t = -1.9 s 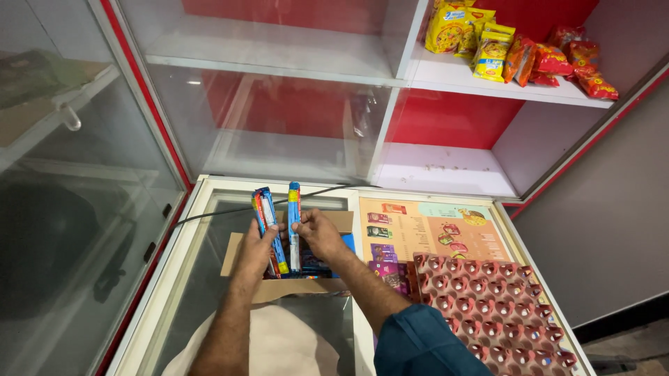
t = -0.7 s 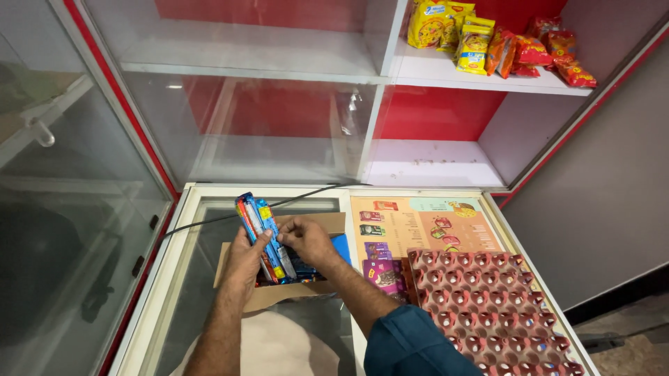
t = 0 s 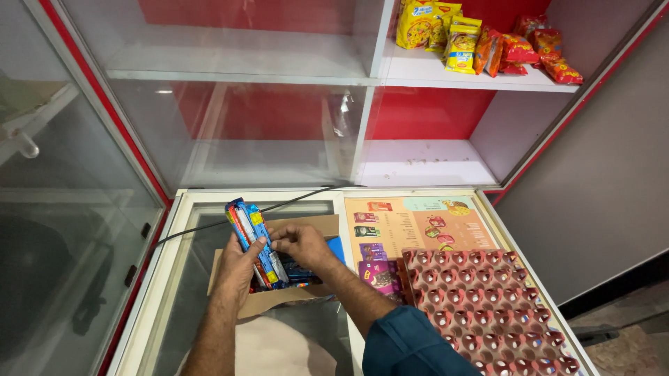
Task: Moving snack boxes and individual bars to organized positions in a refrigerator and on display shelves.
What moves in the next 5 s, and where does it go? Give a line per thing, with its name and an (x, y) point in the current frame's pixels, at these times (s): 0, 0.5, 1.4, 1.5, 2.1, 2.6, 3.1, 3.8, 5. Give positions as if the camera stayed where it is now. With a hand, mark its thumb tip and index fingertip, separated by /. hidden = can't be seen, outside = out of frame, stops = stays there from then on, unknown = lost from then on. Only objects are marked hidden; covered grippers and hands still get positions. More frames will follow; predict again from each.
bunch of blue and red snack bars: (255, 242) (255, 242) (259, 233) (259, 233) (252, 235) (249, 237) (225, 234) (251, 239) (249, 239)
blue snack bar with yellow patch: hidden hidden hidden hidden hidden hidden (296, 226) (266, 240) hidden
left hand: (264, 238)/(255, 224) (263, 238)/(256, 225) (266, 235)/(258, 219) (265, 235)/(255, 221) (260, 233)/(254, 217) (257, 232)/(252, 217) (230, 229)/(218, 214) (247, 224)/(246, 213) (255, 227)/(246, 215)
right hand: (275, 245)/(276, 240) (273, 247)/(274, 239) (280, 270)/(273, 245) (282, 271)/(275, 242) (285, 285)/(288, 273) (293, 278)/(293, 271) (295, 225)/(294, 211) (262, 237)/(270, 234) (296, 272)/(290, 257)

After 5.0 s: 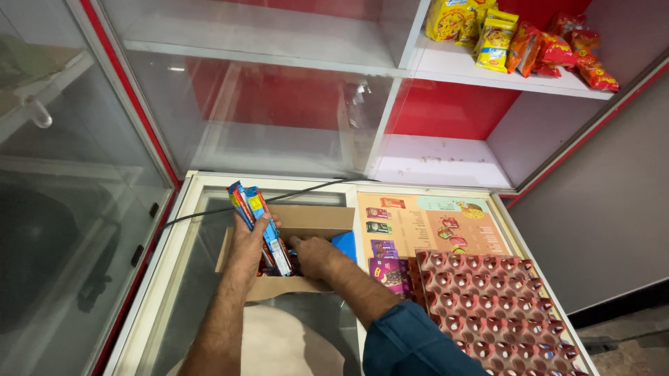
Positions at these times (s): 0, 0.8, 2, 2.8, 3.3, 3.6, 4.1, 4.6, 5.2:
bunch of blue and red snack bars: (259, 226) (248, 221) (258, 217) (269, 230) (269, 238) (274, 247) (276, 250) (312, 254) (341, 264)
left hand: (267, 214)/(257, 201) (252, 206)/(242, 194) (257, 198)/(250, 194) (272, 208)/(277, 208) (272, 216)/(275, 212) (281, 221)/(270, 215) (276, 219)/(276, 213) (320, 232)/(317, 224) (358, 250)/(345, 237)
right hand: (303, 261)/(297, 246) (296, 253)/(299, 235) (270, 242)/(273, 201) (277, 246)/(288, 228) (269, 267)/(287, 230) (273, 275)/(289, 241) (283, 258)/(291, 250) (322, 261)/(327, 251) (357, 275)/(358, 264)

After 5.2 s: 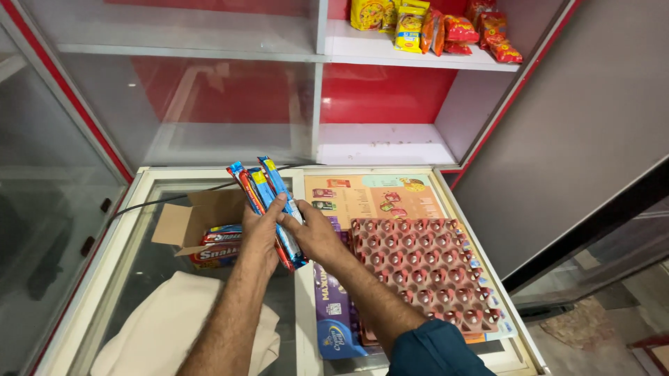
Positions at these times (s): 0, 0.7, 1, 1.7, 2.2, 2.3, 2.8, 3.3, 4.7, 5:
bunch of blue and red snack bars: (270, 211) (336, 216) (369, 223) (500, 250) (577, 276) (580, 277) (604, 257) (604, 227) (588, 226) (584, 223)
left hand: (284, 197)/(274, 189) (349, 207)/(343, 194) (383, 214)/(380, 207) (515, 245)/(505, 232) (592, 271)/(577, 256) (599, 272)/(583, 258) (625, 255)/(613, 245) (625, 227)/(614, 218) (606, 221)/(597, 213) (602, 219)/(588, 209)
right hand: (281, 216)/(288, 212) (349, 221)/(350, 218) (381, 233)/(380, 225) (514, 264)/(503, 254) (599, 291)/(581, 283) (604, 293)/(588, 286) (626, 272)/(610, 268) (624, 239)/(606, 241) (636, 240)/(637, 235) (623, 234)/(621, 225)

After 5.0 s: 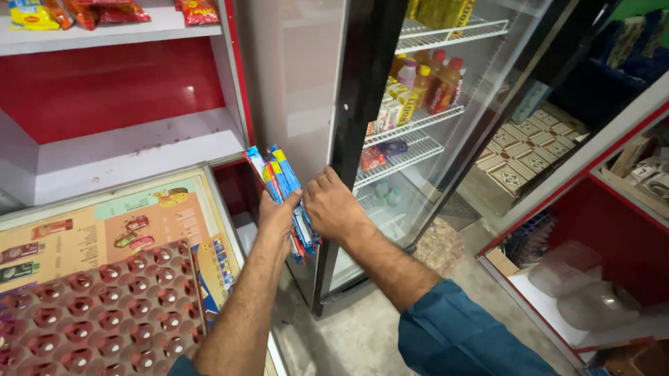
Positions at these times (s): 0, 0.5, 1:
left hand: (299, 190)/(290, 180) (299, 193)/(287, 182) (307, 203)/(290, 190)
right hand: (310, 204)/(314, 193) (308, 206)/(318, 200) (319, 209)/(328, 200)

